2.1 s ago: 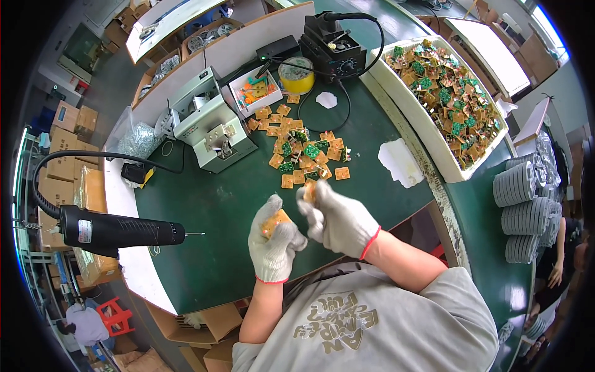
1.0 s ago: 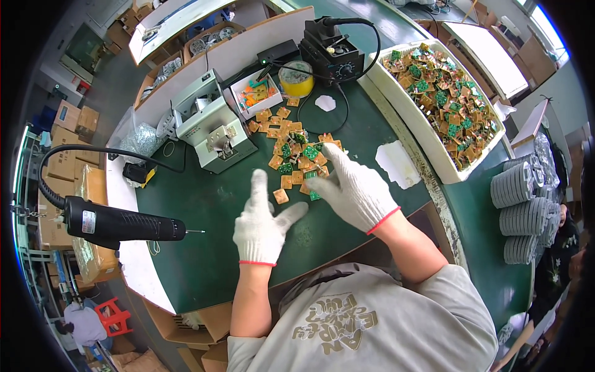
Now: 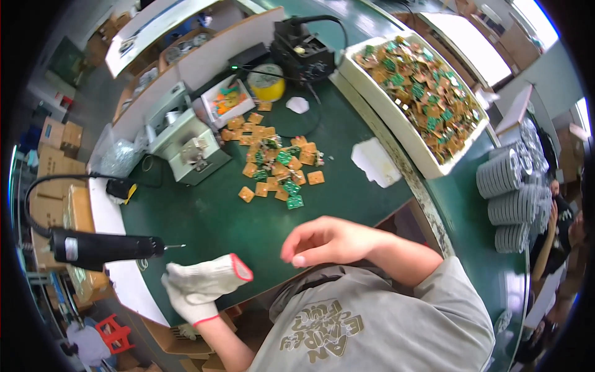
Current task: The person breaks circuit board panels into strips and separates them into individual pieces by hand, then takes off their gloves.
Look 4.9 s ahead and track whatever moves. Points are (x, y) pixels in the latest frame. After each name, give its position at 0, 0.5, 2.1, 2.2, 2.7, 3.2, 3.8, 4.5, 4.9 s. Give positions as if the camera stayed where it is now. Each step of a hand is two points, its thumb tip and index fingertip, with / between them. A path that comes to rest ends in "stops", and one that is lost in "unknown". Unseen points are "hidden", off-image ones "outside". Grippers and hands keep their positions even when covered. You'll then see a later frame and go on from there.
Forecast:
white work glove with red cuff: (212, 276) (189, 270) (235, 262) (235, 261) (211, 261) (209, 273) (193, 280) (172, 307) (162, 321)
white work glove with red cuff: hidden hidden hidden hidden hidden hidden hidden (169, 318) (200, 347)
left hand: (167, 274)/(177, 269) (184, 268)/(174, 273) (311, 349)/(303, 360) (314, 349)/(305, 361) (185, 279)/(184, 284) (165, 281)/(175, 270) (137, 309)/(135, 292) (144, 314)/(144, 299) (185, 342)/(186, 323)
right hand: (295, 265)/(292, 266) (381, 367)/(375, 317) outside/(354, 342) outside/(352, 341) (301, 287)/(337, 279) (231, 282)/(221, 233) (167, 278)/(173, 261) (135, 271)/(146, 270) (155, 291)/(168, 289)

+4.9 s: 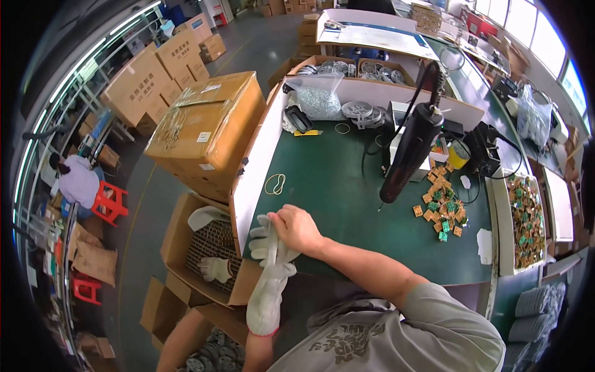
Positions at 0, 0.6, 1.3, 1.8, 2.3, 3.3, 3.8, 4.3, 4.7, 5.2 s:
white work glove with red cuff: (261, 244) (261, 244) (243, 291) (184, 268) (272, 241) (312, 273) (260, 294) (326, 263) (454, 357) (264, 298)
white work glove with red cuff: (268, 293) (268, 235) (207, 272) (166, 263) (280, 229) (318, 269) (259, 287) (324, 256) (460, 353) (256, 289)
left hand: (269, 279)/(284, 264) (258, 262)/(248, 254) (234, 296)/(226, 290) (180, 283)/(173, 271) (249, 233)/(261, 212) (268, 245)/(269, 231) (277, 314)/(273, 297) (309, 298)/(304, 281) (455, 341)/(470, 334) (268, 284)/(241, 262)
right hand: (273, 216)/(282, 225) (291, 193)/(299, 211) (225, 267)/(221, 260) (298, 310)/(289, 308) (377, 309)/(368, 305) (421, 297)/(417, 290) (504, 284)/(506, 275) (535, 336)/(545, 324) unknown

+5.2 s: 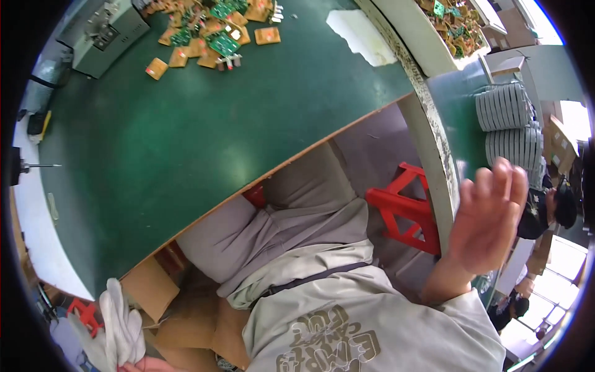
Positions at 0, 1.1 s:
right hand: (514, 213)/(513, 168) (244, 206)/(229, 199)

